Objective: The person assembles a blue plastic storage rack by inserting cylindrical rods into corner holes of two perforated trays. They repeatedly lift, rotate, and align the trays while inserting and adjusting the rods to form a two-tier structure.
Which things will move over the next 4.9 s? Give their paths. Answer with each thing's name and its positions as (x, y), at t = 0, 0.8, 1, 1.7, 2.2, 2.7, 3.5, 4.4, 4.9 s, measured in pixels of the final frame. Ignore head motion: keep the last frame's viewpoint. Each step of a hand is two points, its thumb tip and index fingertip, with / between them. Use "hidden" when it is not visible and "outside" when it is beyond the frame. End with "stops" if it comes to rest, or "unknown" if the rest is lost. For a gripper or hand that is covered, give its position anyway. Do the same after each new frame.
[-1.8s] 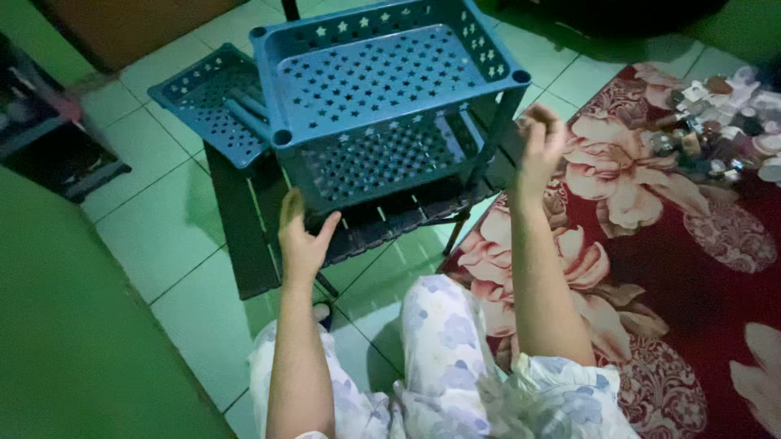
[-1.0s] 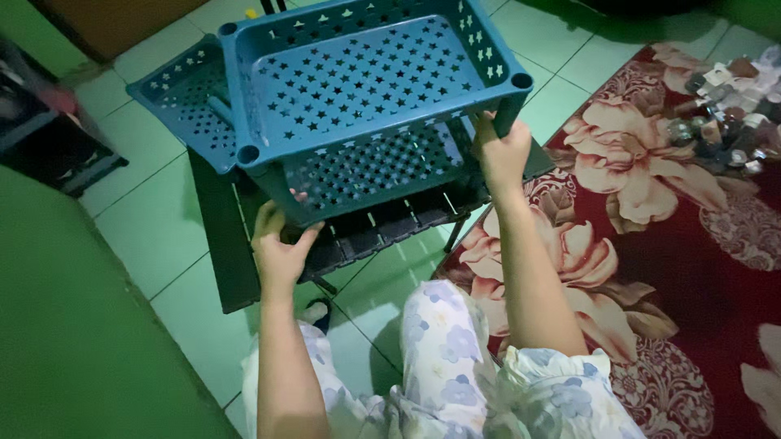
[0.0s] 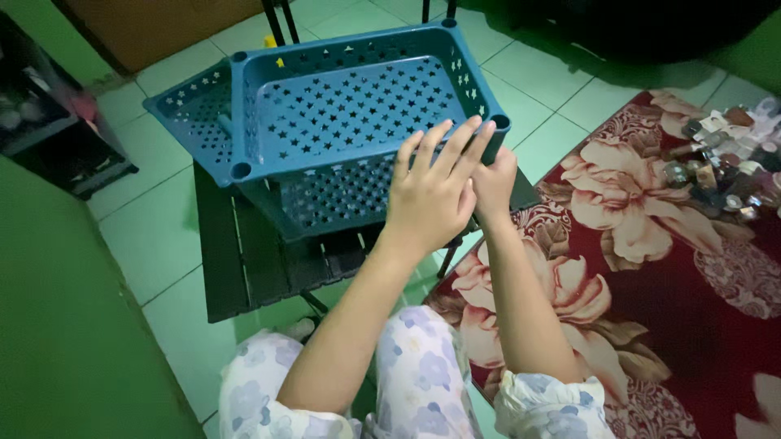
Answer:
blue two-tier plastic rack: (364, 132) (363, 131) (366, 131) (364, 136) (361, 135) (368, 133) (377, 134) (385, 136) (388, 133)
left hand: (468, 180)/(489, 125) (460, 169)/(488, 123) (463, 171)/(490, 121) (300, 200)/(278, 188) (299, 185)/(300, 192) (309, 186)/(313, 193) (300, 201)/(282, 186) (305, 196)/(304, 198) (303, 196)/(303, 198)
right hand: (466, 148)/(466, 152) (466, 147)/(463, 157) (470, 149)/(467, 153) (268, 174)/(261, 160) (233, 185)/(242, 165) (240, 185)/(246, 168) (492, 171)/(499, 155) (482, 148)/(481, 162) (483, 148)/(483, 162)

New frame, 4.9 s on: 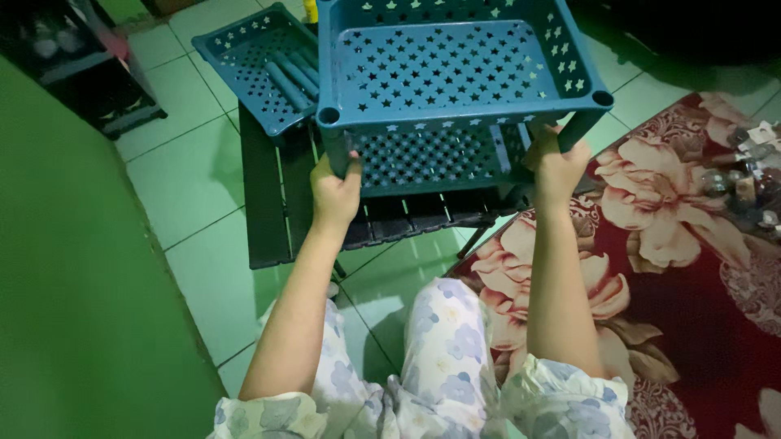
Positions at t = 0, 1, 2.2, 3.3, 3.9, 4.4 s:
blue two-tier plastic rack: (454, 98) (439, 96) (454, 152) (442, 92) stops
left hand: (356, 154)/(354, 156) (347, 193)/(325, 164) (352, 195)/(353, 178) (420, 174)/(387, 162) (421, 212)/(377, 196) (558, 150)/(596, 92)
right hand: (547, 126)/(543, 142) (520, 184)/(552, 181) (584, 208)/(586, 230) (537, 137)/(543, 129) (536, 128)/(540, 130) (533, 126)/(535, 135)

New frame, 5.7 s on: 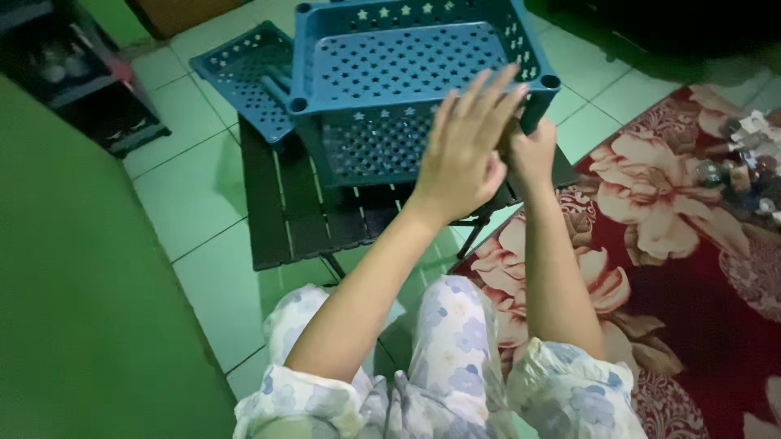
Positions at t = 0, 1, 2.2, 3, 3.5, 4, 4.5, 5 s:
left hand: (493, 152)/(512, 90) (331, 119)/(337, 137) (340, 140)/(309, 122) (516, 130)/(548, 58) (507, 125)/(549, 81) (507, 133)/(553, 77) (367, 186)/(327, 157) (344, 191)/(324, 166)
right hand: (511, 115)/(507, 124) (299, 113)/(296, 104) (409, 143)/(396, 111) (505, 111)/(519, 107) (510, 114)/(511, 120) (508, 115)/(507, 116) (527, 114)/(564, 72) (516, 28)/(524, 15)

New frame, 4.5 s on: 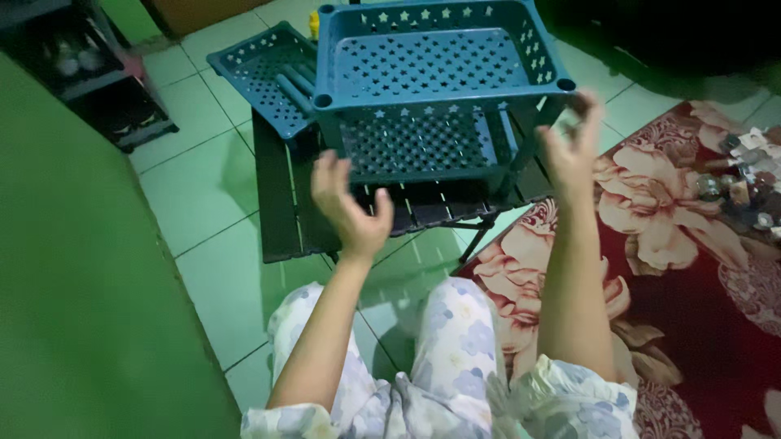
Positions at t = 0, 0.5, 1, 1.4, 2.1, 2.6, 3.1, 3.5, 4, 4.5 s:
blue two-tier plastic rack: (437, 95) (437, 96) (429, 95) (431, 92) (442, 101) (450, 103) (511, 85) (493, 101) (452, 102) (449, 109)
left hand: (384, 189)/(348, 158) (358, 194)/(339, 170) (355, 197)/(338, 170) (354, 195)/(337, 168) (358, 195)/(338, 178) (351, 190)/(330, 167) (371, 201)/(354, 168) (380, 212)/(375, 182) (368, 195)/(362, 177) (359, 190)/(349, 169)
right hand: (540, 124)/(577, 84) (532, 43)/(539, 31) (523, 56)/(536, 34) (527, 53)/(538, 32) (573, 124)/(533, 130) (551, 170)/(536, 175) (499, 169)/(497, 173) (413, 166)/(424, 157) (373, 175)/(382, 152) (488, 183)/(475, 194)

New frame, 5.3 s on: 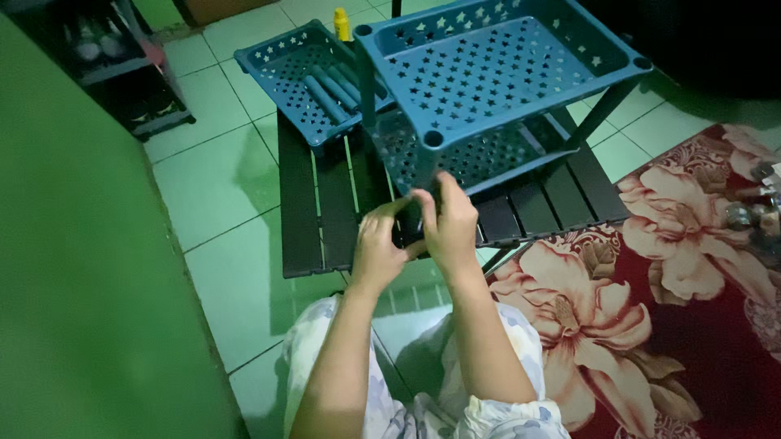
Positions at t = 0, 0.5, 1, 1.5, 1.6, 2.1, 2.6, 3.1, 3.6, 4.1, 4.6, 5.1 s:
blue two-tier plastic rack: (494, 98) (483, 100) (506, 111) (492, 116) (491, 117) (487, 118) (487, 121) (483, 129) (485, 128) (483, 125) (472, 123) (475, 123)
left hand: (424, 239)/(403, 202) (411, 223)/(394, 197) (399, 215)/(381, 189) (396, 214)/(374, 187) (395, 213)/(374, 187) (394, 215)/(375, 190) (393, 216)/(375, 192) (392, 216)/(372, 192) (392, 216)/(375, 191) (404, 207)/(388, 176) (404, 194)/(389, 182) (405, 194)/(388, 180)
right hand: (418, 187)/(432, 172) (589, 147)/(623, 134) (589, 160)/(588, 160) (580, 159)/(579, 160) (581, 159)/(580, 161) (592, 139)/(589, 150) (592, 142)/(592, 148) (587, 172)/(574, 168) (592, 172)/(577, 172) (588, 171)/(576, 166) (598, 167)/(570, 172) (596, 170)/(571, 170)

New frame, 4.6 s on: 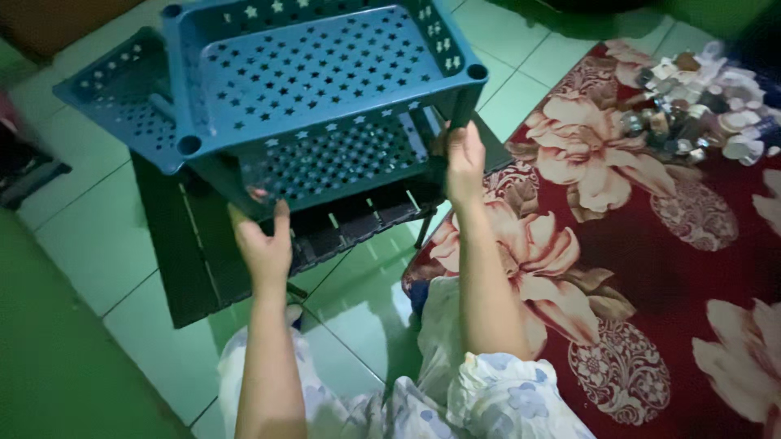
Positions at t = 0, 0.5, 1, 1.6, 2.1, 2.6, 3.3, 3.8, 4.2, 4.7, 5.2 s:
blue two-tier plastic rack: (327, 110) (331, 108) (336, 102) (342, 101) (346, 97) (338, 92) (330, 94) (338, 95) (327, 97) (346, 102) (331, 106)
left hand: (282, 202)/(262, 194) (284, 201)/(261, 192) (284, 205)/(262, 194) (285, 205)/(260, 190) (285, 204)/(257, 189) (266, 174)/(229, 156) (256, 152)/(257, 153) (267, 155)/(272, 160) (266, 151)/(267, 158) (282, 207)/(223, 180) (275, 202)/(250, 188)
right hand: (463, 126)/(444, 136) (462, 129)/(444, 133) (466, 122)/(452, 128) (470, 126)/(454, 126) (471, 126)/(455, 127) (317, 132)/(309, 120) (138, 119)/(165, 113) (135, 121)/(157, 115) (112, 120)/(122, 97) (450, 146)/(378, 130) (491, 144)/(464, 139)

